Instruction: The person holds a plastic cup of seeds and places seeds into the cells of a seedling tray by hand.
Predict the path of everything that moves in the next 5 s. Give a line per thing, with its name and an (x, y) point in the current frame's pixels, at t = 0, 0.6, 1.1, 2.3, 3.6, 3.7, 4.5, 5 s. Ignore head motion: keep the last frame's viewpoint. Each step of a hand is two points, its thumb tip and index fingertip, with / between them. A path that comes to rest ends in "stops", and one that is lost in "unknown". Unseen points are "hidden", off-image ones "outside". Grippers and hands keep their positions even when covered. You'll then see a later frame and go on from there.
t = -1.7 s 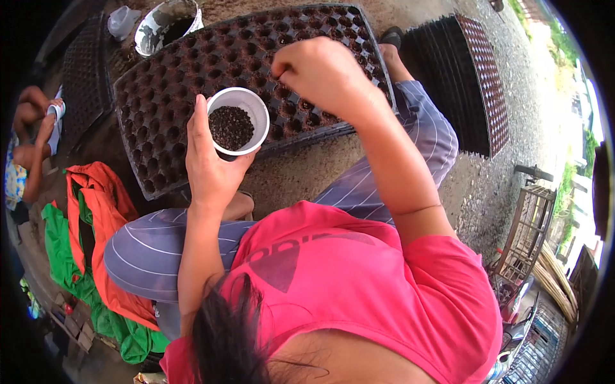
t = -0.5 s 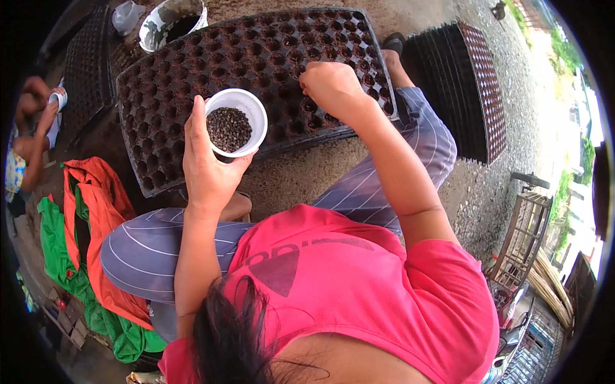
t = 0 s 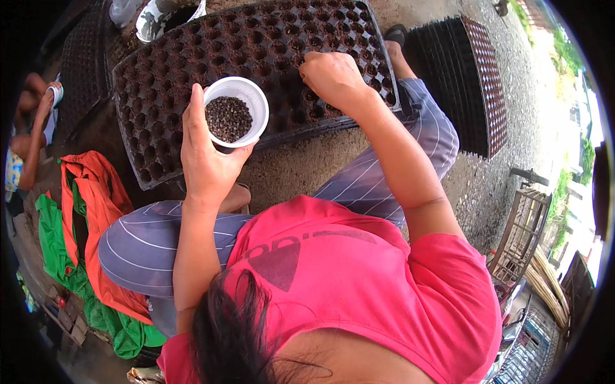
white plastic cup of seeds: (234, 113) (235, 112) (224, 111) (211, 106) (220, 108) (219, 105) stops
left hand: (249, 137)/(196, 84) (250, 136)/(197, 82) (243, 137)/(184, 82) (230, 128)/(170, 82) (237, 130)/(183, 79) (236, 128)/(180, 79) stops
right hand: (308, 76)/(311, 74) (307, 76)/(312, 75) (302, 60)/(298, 56) (260, 4)/outside (216, 119)/(212, 113) (220, 109)/(214, 104) (278, 27)/(270, 20) (275, 35)/(267, 28)

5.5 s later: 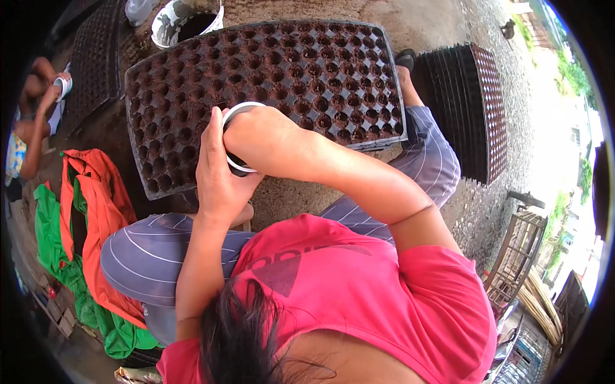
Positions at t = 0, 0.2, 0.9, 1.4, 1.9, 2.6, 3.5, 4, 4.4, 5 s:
white plastic cup of seeds: (250, 139) (245, 138) (237, 135) (248, 139) (252, 147) (236, 139) (262, 155) (239, 151) (237, 152) (234, 152)
left hand: (261, 159)/(216, 103) (257, 158)/(208, 105) (254, 158)/(200, 106) (263, 160)/(213, 107) (262, 168)/(216, 114) (250, 161)/(198, 111) (273, 173)/(231, 119) (251, 168)/(203, 122) unknown
right hand: (244, 147)/(239, 138) (261, 119)/(253, 114) (305, 84)/(297, 76) (271, 132)/(263, 125) (250, 156)/(243, 151) (313, 113)/(306, 105) (257, 158)/(252, 152) (317, 124)/(309, 116) (315, 124)/(308, 116) (299, 143)/(289, 136)

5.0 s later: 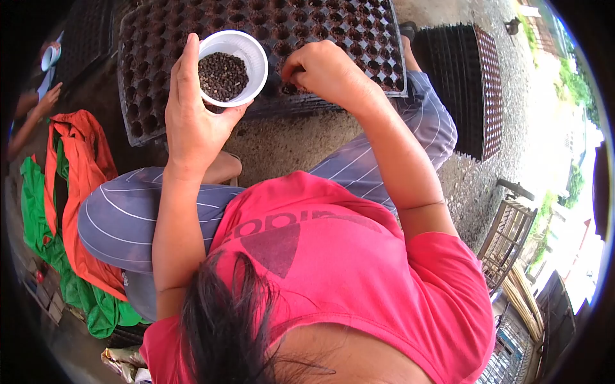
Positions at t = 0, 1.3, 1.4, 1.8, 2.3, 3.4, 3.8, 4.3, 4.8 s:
white plastic cup of seeds: (230, 69) (224, 70) (224, 70) (221, 70) (218, 71) (214, 85) stops
right hand: (297, 78)/(287, 72) (308, 77)/(306, 71) (306, 78)/(307, 72) (287, 61)/(286, 57) (296, 81)/(292, 80) (283, 98)/(283, 96) stops

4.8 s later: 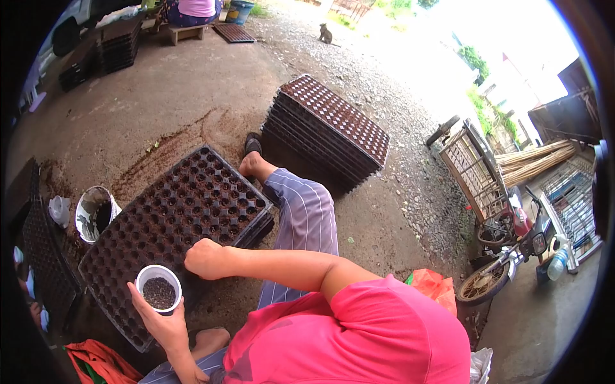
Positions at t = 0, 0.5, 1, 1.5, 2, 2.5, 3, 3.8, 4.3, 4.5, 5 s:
white plastic cup of seeds: (159, 289) (158, 290) (159, 290) (159, 290) (159, 290) (160, 288) (127, 297) (159, 286) (148, 294) (148, 294) (157, 290)
left hand: (176, 302)/(128, 283) (176, 302)/(128, 283) (178, 303)/(129, 282) (177, 303)/(129, 284) (176, 303)/(129, 284) (176, 300)/(129, 280) (149, 297)/(104, 300) (180, 292)/(129, 277) (168, 300)/(119, 289) (167, 300)/(118, 289) (175, 296)/(127, 281)
right hand: (203, 270)/(202, 266) (205, 273)/(201, 270) (203, 274)/(200, 272) (195, 272)/(189, 265) (199, 274)/(193, 267) (198, 272)/(194, 267) (180, 220)/(175, 215) (163, 293)/(158, 289) (169, 250)/(163, 249) (178, 242)/(171, 241) (159, 299)/(154, 293)

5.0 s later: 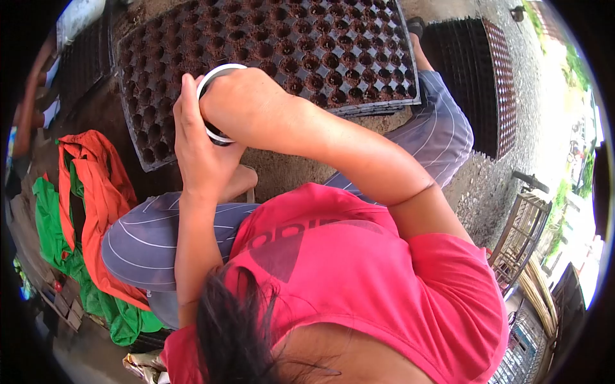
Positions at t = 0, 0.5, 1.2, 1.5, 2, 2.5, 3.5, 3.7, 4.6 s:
white plastic cup of seeds: (229, 105) (206, 101) (225, 101) (223, 105) (203, 99) (216, 98) (201, 92) (211, 90) (200, 85)
left hand: (248, 123)/(186, 71) (230, 123)/(160, 79) (241, 122)/(180, 70) (240, 125)/(175, 75) (226, 119)/(156, 76) (234, 119)/(170, 70) (219, 114)/(157, 70) (228, 111)/(166, 64) (218, 109)/(156, 65)
right hand: (220, 117)/(216, 105) (273, 41)/(268, 33) (231, 101)/(227, 93) (223, 110)/(215, 99) (275, 20)/(270, 13) (218, 101)/(211, 93) (256, 5)/outside (219, 91)/(218, 83) outside

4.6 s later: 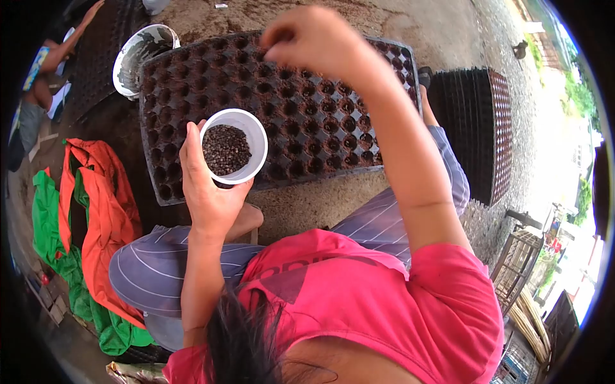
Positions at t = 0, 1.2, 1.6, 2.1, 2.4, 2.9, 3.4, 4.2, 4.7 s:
white plastic cup of seeds: (233, 147) (224, 146) (232, 148) (221, 146) (225, 147) (214, 149) (226, 149) (214, 150) (216, 150)
left hand: (245, 168)/(191, 121) (239, 168)/(182, 121) (250, 167)/(190, 121) (235, 168)/(178, 123) (239, 165)/(183, 121) (231, 169)/(173, 127) (242, 167)/(185, 122) (230, 170)/(173, 128) (230, 171)/(174, 129)
right hand: (275, 57)/(271, 47) (296, 30)/(289, 25) (230, 157)/(226, 150) (279, 29)/(274, 25) (232, 119)/(226, 114) (252, 82)/(247, 75) (230, 144)/(228, 137) (280, 50)/(275, 43) (284, 63)/(277, 57)

